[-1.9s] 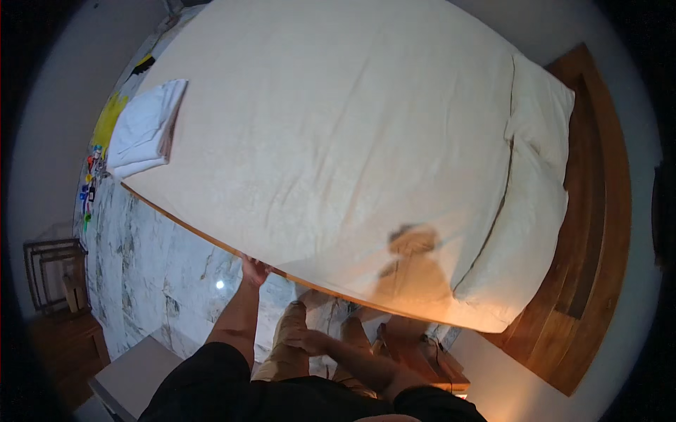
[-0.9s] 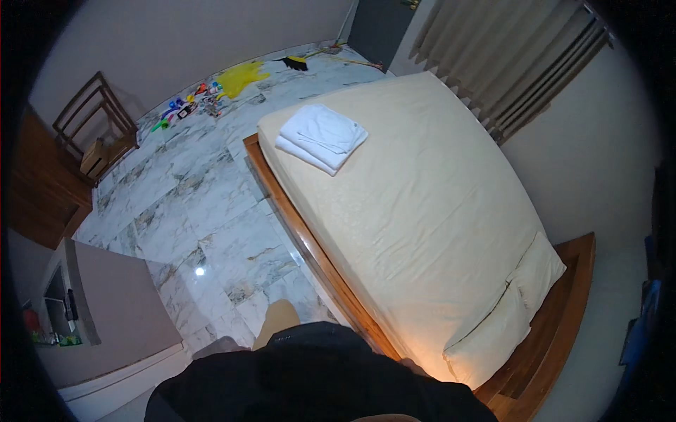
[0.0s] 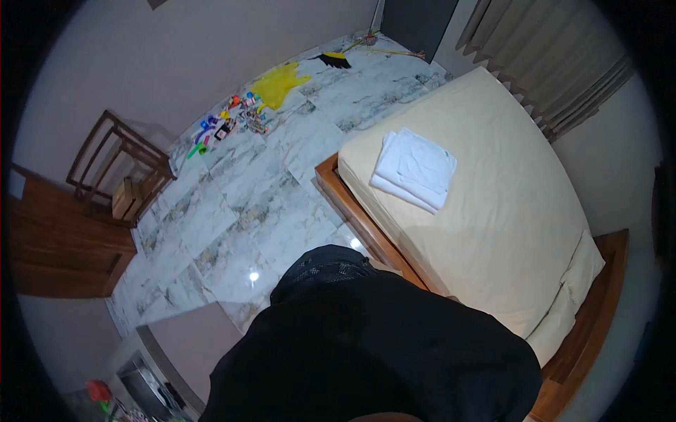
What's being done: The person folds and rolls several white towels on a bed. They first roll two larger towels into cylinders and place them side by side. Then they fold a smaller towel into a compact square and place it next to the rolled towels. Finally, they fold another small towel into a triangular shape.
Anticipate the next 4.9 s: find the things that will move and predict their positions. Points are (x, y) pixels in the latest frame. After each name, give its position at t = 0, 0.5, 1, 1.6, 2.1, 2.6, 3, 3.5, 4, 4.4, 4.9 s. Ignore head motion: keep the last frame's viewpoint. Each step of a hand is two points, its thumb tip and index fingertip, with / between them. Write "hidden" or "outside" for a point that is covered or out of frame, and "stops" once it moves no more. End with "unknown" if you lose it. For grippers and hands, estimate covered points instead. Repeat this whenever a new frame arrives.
left hand: (268, 310)/(271, 311) (219, 248)/(223, 250) (185, 179)/(188, 183) (247, 105)/(249, 110) (287, 60)/(287, 65) (366, 36)/(366, 40) (378, 43)/(375, 46) (443, 58)/(440, 60) (458, 91)/(456, 94) (462, 93)/(462, 98) (463, 97)/(462, 102)
right hand: (433, 303)/(435, 309) (335, 148)/(336, 150) (354, 216)/(355, 221) (340, 107)/(342, 111) (338, 172)/(341, 176) (361, 111)/(358, 114) (422, 82)/(418, 86) (408, 93)/(408, 95) (408, 114)/(413, 114) (414, 118)/(420, 122) (408, 120)/(411, 127)

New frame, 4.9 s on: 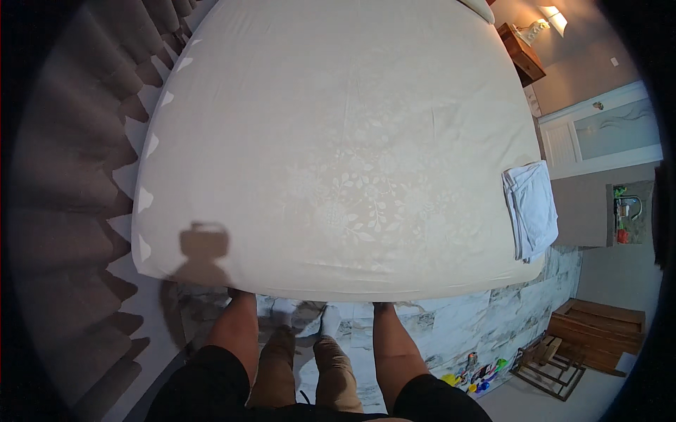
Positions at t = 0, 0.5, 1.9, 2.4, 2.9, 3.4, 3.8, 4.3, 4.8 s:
small white towel: (534, 207) (534, 207) (534, 207) (534, 207) (534, 207) (534, 207) (529, 201) (554, 195) (550, 226)
left hand: (235, 254)/(244, 248) (235, 250)/(243, 244) (186, 247)/(186, 246) (270, 327)/(269, 326) (236, 314)/(241, 320) (407, 293)/(405, 294) (348, 328)/(345, 332) (386, 306)/(385, 310) (363, 326)/(359, 329)
right hand: (401, 284)/(391, 272) (406, 272)/(397, 264) (410, 282)/(410, 276) (400, 328)/(395, 329) (515, 267)/(510, 267) (524, 234)/(526, 236) (531, 213)/(534, 223) (534, 197)/(528, 187) (513, 245)/(519, 250)

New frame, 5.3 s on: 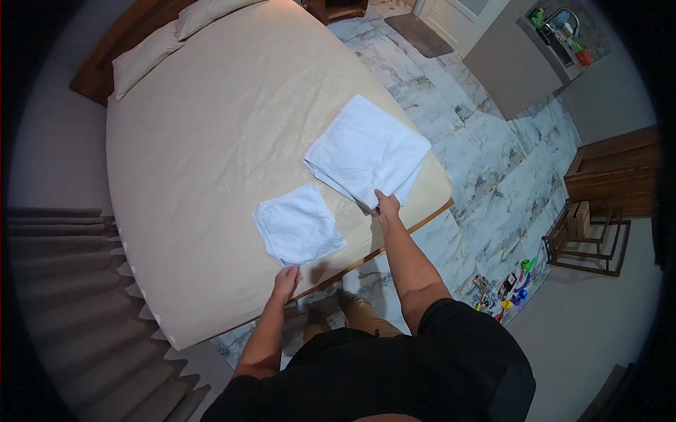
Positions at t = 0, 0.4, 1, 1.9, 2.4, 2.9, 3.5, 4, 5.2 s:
large white towel: (368, 151) (359, 161) (311, 215) (195, 320) (216, 266) (228, 258) (222, 261) (214, 272) (214, 271)
left hand: (296, 266)/(301, 272) (330, 194)/(329, 193) (246, 257)/(242, 247) (141, 356)/(138, 343) (167, 301)/(171, 300) (206, 312)/(208, 317) (247, 291)/(230, 275) (281, 287)/(267, 270) (243, 286)/(227, 276)
right hand: (375, 188)/(380, 190) (344, 208)/(341, 206) (383, 175)/(370, 177) (264, 245)/(274, 221) (241, 208)/(253, 199) (294, 235)/(311, 222) (276, 232)/(279, 221) (230, 287)/(223, 268) (262, 265)/(264, 253)

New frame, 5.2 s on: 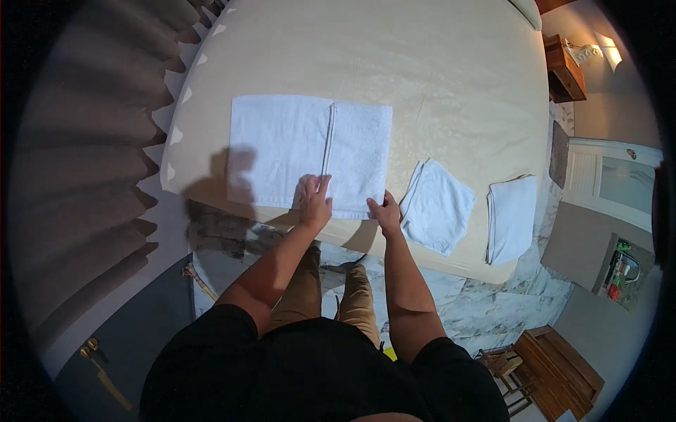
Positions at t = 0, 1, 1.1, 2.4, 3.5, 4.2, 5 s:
large white towel: (313, 154) (303, 144) (302, 145) (283, 133) (253, 135) (260, 149) (292, 219)
left hand: (335, 200)/(331, 177) (335, 148)/(328, 144) (337, 150)/(330, 145) (312, 156)/(280, 141) (253, 158)/(227, 156) (252, 160)/(249, 152) (297, 217)/(311, 207)
right hand: (368, 199)/(376, 189) (330, 193)/(351, 183) (331, 193)/(352, 184) (289, 193)/(309, 171) (250, 200)/(249, 174) (287, 162)/(291, 159) (319, 238)/(311, 194)

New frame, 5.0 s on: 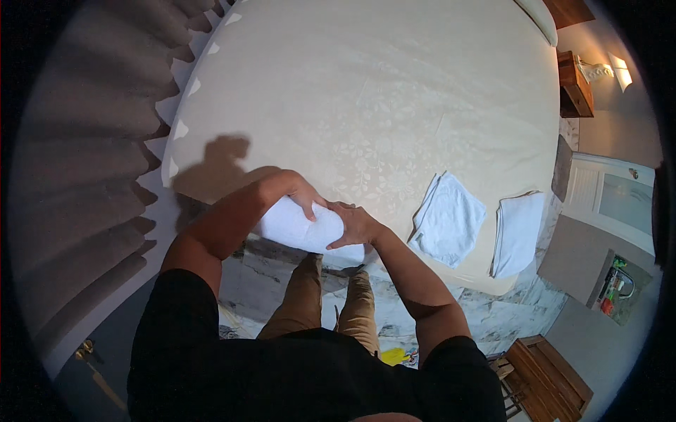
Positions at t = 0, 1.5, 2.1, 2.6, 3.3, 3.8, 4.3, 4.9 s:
large white towel: (306, 227) (409, 137) stops
large white towel: (518, 234) (518, 234) (518, 234) (518, 234) (518, 234) (518, 234) (522, 233) (504, 239)
left hand: (312, 225)/(325, 214) (419, 118)/(403, 103) (388, 114)/(391, 122) (359, 184)/(359, 183) (352, 185)/(349, 171) (353, 229)/(351, 213) (421, 251)/(424, 246) (466, 246)/(472, 252)
right hand: (334, 248)/(327, 201) (376, 181)/(419, 167) (375, 176)/(417, 158) (401, 170)/(414, 156) (388, 200)/(395, 186) (491, 262)/(488, 263) (514, 263)/(510, 256) (462, 283)/(478, 277)

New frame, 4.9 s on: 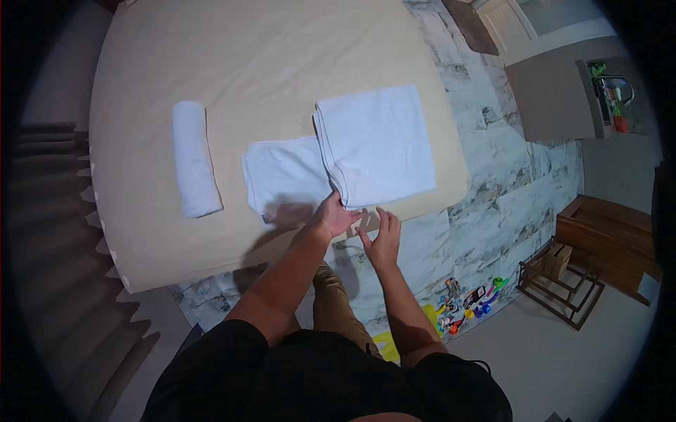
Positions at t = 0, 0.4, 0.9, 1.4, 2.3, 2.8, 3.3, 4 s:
large white towel: (376, 146) (379, 145) (383, 147) (368, 161) (362, 180) (363, 181) (369, 178) (385, 178)
left hand: (342, 187)/(360, 186) (352, 191)/(357, 185) (280, 193)/(281, 174) (273, 180)/(271, 176) (270, 154)/(266, 153) (274, 164)/(264, 157) (295, 181)/(271, 154) (324, 148)/(322, 130)
right hand: (358, 229)/(376, 210) (366, 179)/(367, 170) (494, 185)/(485, 178) (455, 196)/(451, 194) (460, 206)/(457, 202) (454, 214)/(461, 214) (276, 227)/(308, 204) (327, 228)/(343, 219)

